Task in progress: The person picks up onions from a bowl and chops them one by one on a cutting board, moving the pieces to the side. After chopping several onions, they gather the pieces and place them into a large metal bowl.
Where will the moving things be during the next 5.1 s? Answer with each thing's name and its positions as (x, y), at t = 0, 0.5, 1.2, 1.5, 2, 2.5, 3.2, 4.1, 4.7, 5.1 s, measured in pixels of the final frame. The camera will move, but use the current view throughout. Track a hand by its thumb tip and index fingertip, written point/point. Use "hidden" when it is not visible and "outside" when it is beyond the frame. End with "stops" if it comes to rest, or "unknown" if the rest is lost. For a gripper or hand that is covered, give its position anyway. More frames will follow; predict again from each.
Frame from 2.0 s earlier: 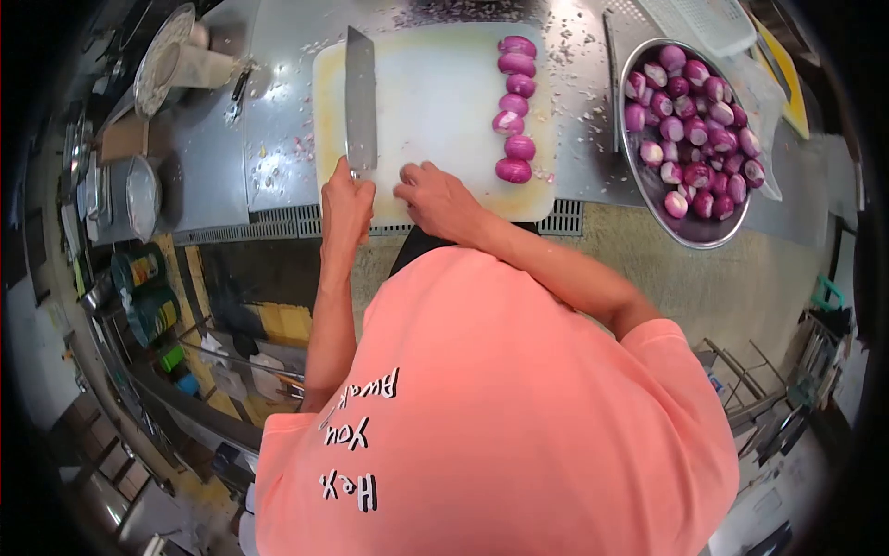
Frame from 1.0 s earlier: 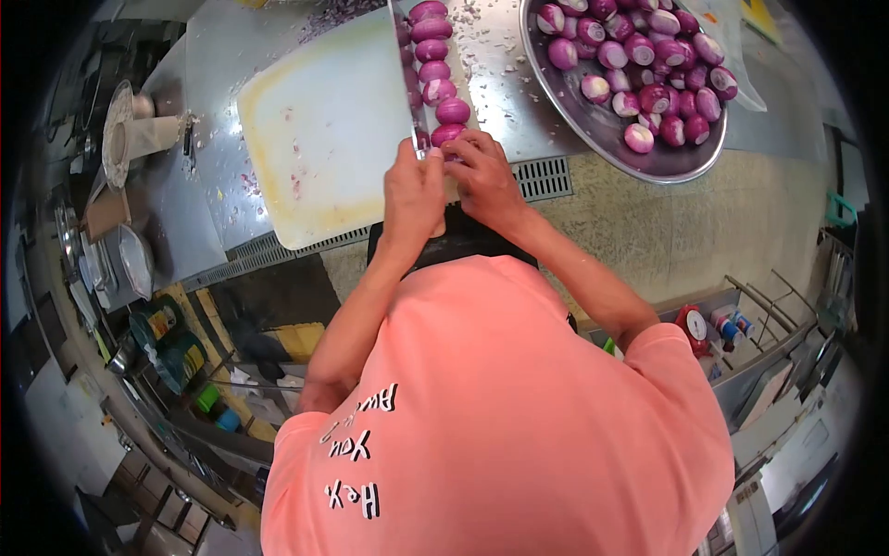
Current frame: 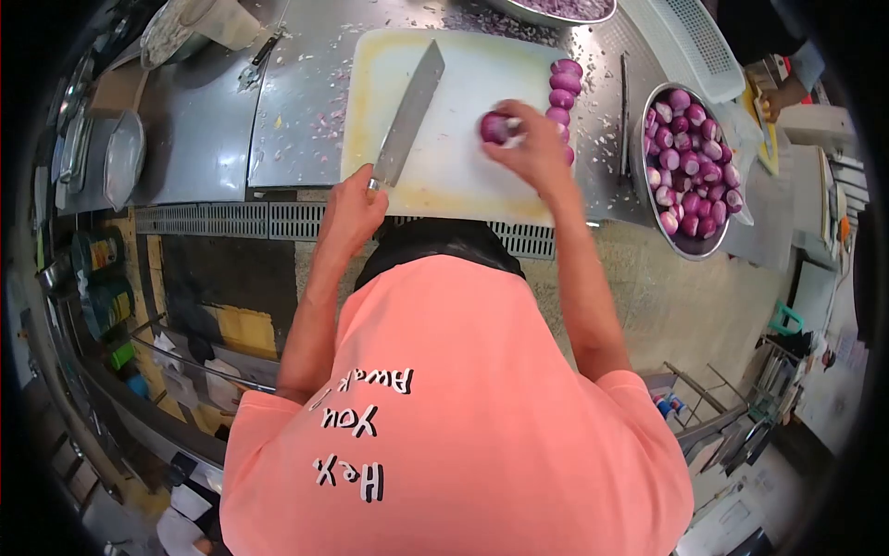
large kitchen knife: (407, 125) (436, 153) (443, 118) (465, 110) (482, 98) (491, 102) (426, 86) (402, 102) (441, 115) (451, 103)
dark purple onion: (497, 128) (462, 132) (448, 156) (446, 158) (454, 155) (461, 157) (447, 162) (535, 58) stops
dark purple onion half: hidden hidden (429, 121) (429, 121) (429, 121) (429, 121) (429, 121) (444, 128) (428, 158) (429, 160)
left hand: (383, 187)/(375, 181) (398, 223)/(385, 221) (408, 181)/(399, 177) (424, 180)/(416, 173) (450, 155)/(439, 150) (449, 166)/(444, 161) (406, 156)/(395, 151) (392, 164)/(379, 153) (410, 193)/(403, 177) (420, 180)/(414, 162)
right hand: (488, 142)/(499, 105) (472, 127)/(469, 121) (449, 161)/(448, 142) (458, 153)/(453, 147) (463, 156)/(463, 150) (465, 159)/(466, 155) (440, 165)/(449, 155) (438, 132)/(442, 111) (441, 157)/(438, 150) (443, 155)/(439, 150)

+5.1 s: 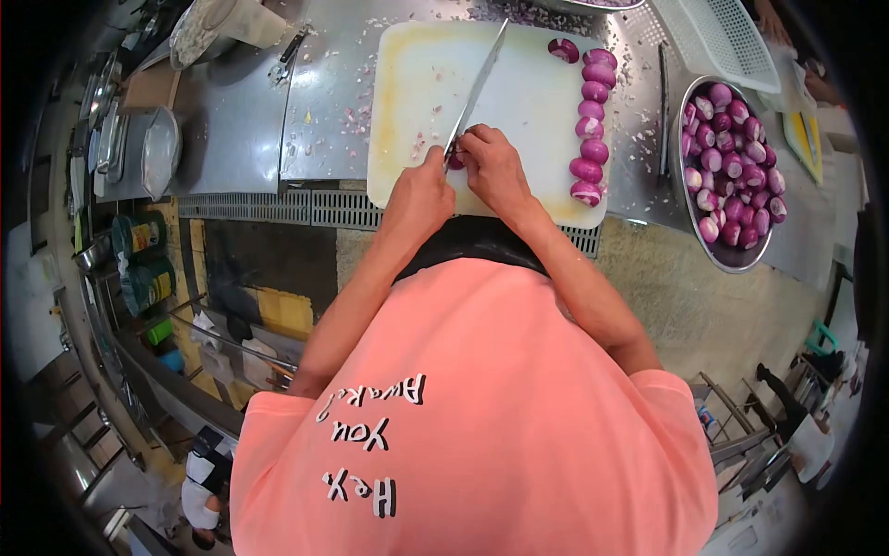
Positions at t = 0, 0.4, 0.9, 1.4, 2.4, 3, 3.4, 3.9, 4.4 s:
large kitchen knife: (474, 97) (480, 91) (484, 100) (488, 94) (415, 103) (414, 104) (417, 101) (423, 99) (452, 123)
dark purple onion half: (456, 156) (457, 154) (457, 151) (460, 155) (556, 65) (565, 66) stops
left hand: (443, 177)/(438, 159) (448, 169)/(442, 153) (447, 181)/(440, 167) (453, 172)/(447, 154) (405, 183)/(399, 164) (405, 181)/(397, 151) (401, 180)/(398, 161) (403, 182)/(401, 159) (426, 210)/(432, 185)
right hand: (468, 151)/(464, 146) (468, 149)/(466, 146) (471, 152)/(469, 149) (475, 154)/(472, 150) (553, 74)/(541, 61) (721, 156)/(733, 150) (739, 134)/(764, 130) (722, 160)/(732, 151) (730, 159)/(738, 155)

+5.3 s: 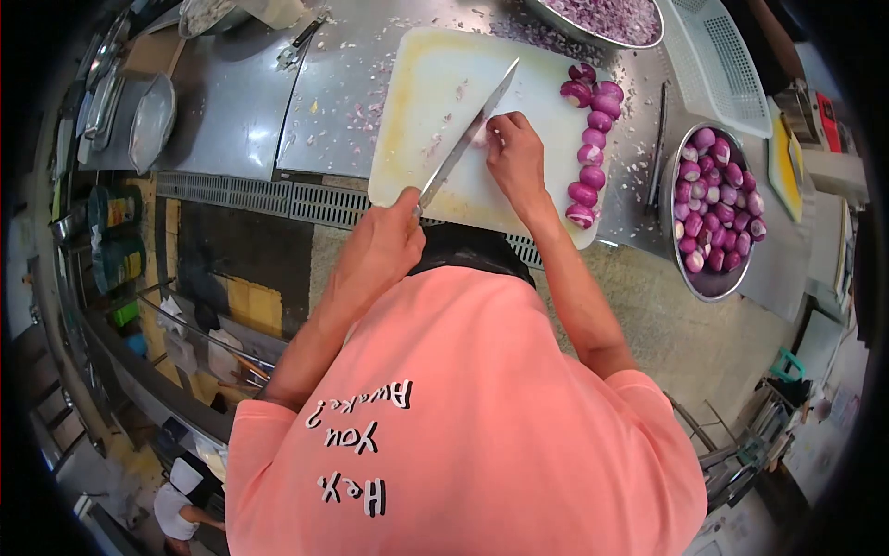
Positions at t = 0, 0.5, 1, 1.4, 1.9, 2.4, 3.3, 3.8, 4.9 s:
large kitchen knife: (465, 142) (478, 109) (475, 105) (482, 105) (492, 102) (458, 89) (398, 104) (372, 101) (482, 107)
pale pink onion: (493, 135) (478, 143) (455, 166) (457, 166) (463, 170) (456, 160) (568, 110) stops
pale pink onion half: hidden hidden (436, 118) (436, 118) (436, 118) (436, 118) (436, 118) (423, 133) (463, 166)
left hand: (413, 226)/(409, 206) (438, 175)/(438, 152) (440, 183)/(435, 162) (445, 181)/(440, 158) (452, 183)/(449, 160) (423, 171)/(429, 147) (386, 186)/(389, 167) (372, 185)/(369, 170) (450, 176)/(446, 156)
right hand: (493, 128)/(490, 122) (483, 135)/(482, 121) (470, 164)/(459, 153) (470, 163)/(464, 156) (472, 164)/(468, 159) (462, 162)/(467, 155) (434, 128)/(433, 111) (420, 132)/(417, 120) (479, 159)/(471, 150)

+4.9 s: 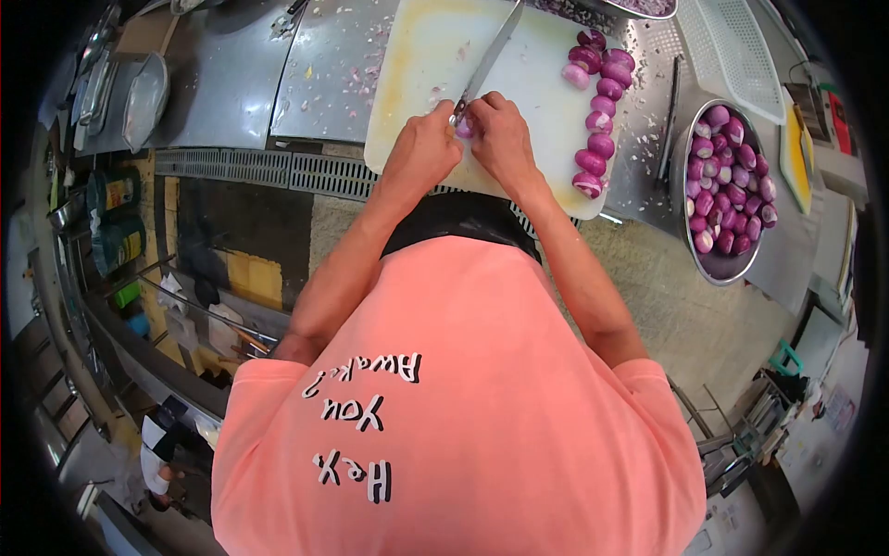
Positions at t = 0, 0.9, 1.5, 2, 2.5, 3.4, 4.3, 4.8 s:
large kitchen knife: (485, 67) (504, 67) (441, 58) (443, 57) (441, 59) (488, 60) (456, 76) (476, 72)
pale pink onion half: (464, 128) (477, 128) (462, 122) (575, 96) stops
small red and white onion: hidden hidden hidden (708, 128) (642, 88) (475, 83) (448, 128) (445, 127)
left hand: (450, 138)/(445, 118) (466, 142)/(459, 125) (416, 130)/(418, 104) (416, 135)/(412, 116) (413, 135)/(407, 103) (443, 132)/(439, 107) (413, 152)/(409, 134) (429, 146)/(423, 125)
right hand: (481, 122)/(472, 112) (486, 122)/(483, 117) (452, 125)/(457, 107) (700, 116)/(709, 101) (632, 91)/(639, 72) (491, 83)/(485, 74) (462, 130)/(454, 119) (464, 124)/(455, 122)

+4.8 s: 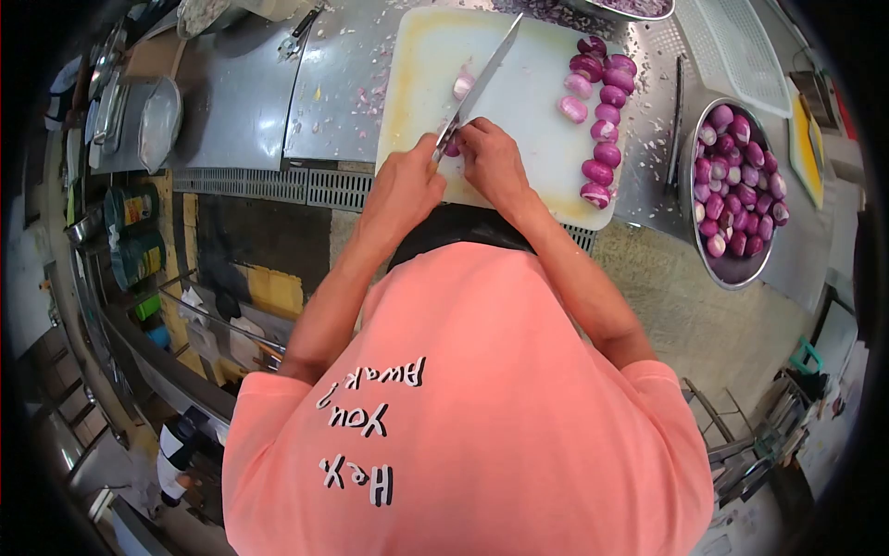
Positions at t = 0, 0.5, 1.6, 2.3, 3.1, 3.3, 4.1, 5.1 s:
large kitchen knife: (476, 90) (490, 87) (420, 86) (464, 92) (497, 74) (496, 82) (439, 73) (442, 75)
small red and white onion: (451, 145) (461, 146) (572, 121) stops
small red onion half: (463, 86) (463, 86) (463, 85) (463, 137) (470, 138) (471, 138) (478, 140) (572, 144)
left hand: (436, 166)/(429, 146) (449, 160)/(445, 140) (400, 163)/(400, 142) (433, 174)/(425, 154) (461, 156)/(455, 126) (464, 159)/(457, 135) (418, 147)/(420, 120) (419, 155)/(415, 128)
right hand: (469, 141)/(461, 140) (473, 144)/(467, 138) (461, 89)/(455, 66) (478, 133)/(470, 129) (485, 134)/(479, 130) (481, 134)/(479, 133) (475, 153)/(468, 143) (680, 132)/(702, 121)

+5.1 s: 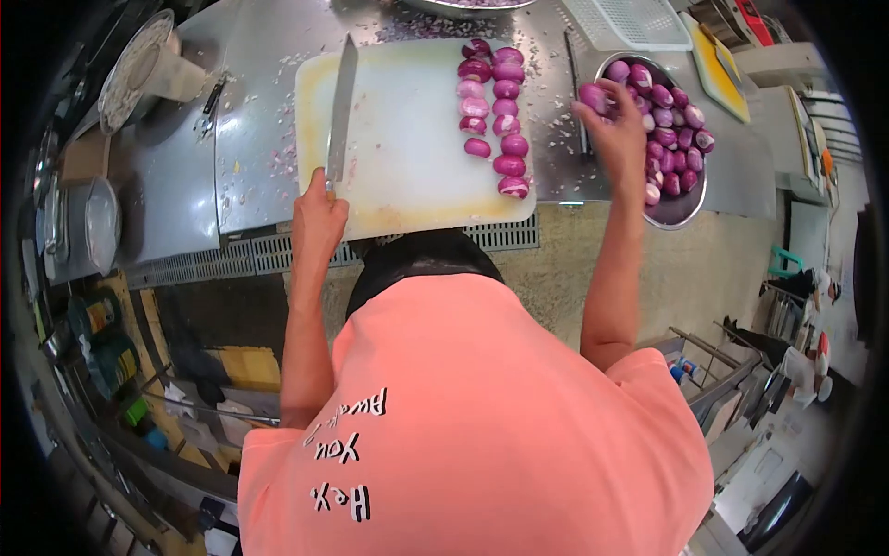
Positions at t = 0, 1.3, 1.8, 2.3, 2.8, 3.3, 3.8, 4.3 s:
large kitchen knife: (340, 120) (368, 126) (378, 116) (393, 107) (401, 117) (332, 126) (329, 127) (353, 127)
peeled magenta onion: (594, 99) (380, 174) (379, 175) (383, 176) (390, 175) (376, 183) (453, 160) (453, 160)
magenta onion half: hidden hidden (370, 132) (370, 132) (370, 132) (370, 132) (371, 132) (374, 180)
left hand: (337, 200)/(328, 176) (354, 213)/(345, 199) (364, 199)/(356, 180) (377, 192)/(368, 172) (382, 202)/(373, 190) (334, 204)/(327, 191) (332, 207)/(330, 189) (345, 219)/(333, 206)
right hand: (574, 101)/(594, 82) (385, 176)/(377, 158) (389, 167)/(385, 163) (394, 168)/(390, 165) (399, 171)/(395, 167) (381, 185)/(375, 174) (369, 140)/(364, 118) (382, 178)/(376, 171)

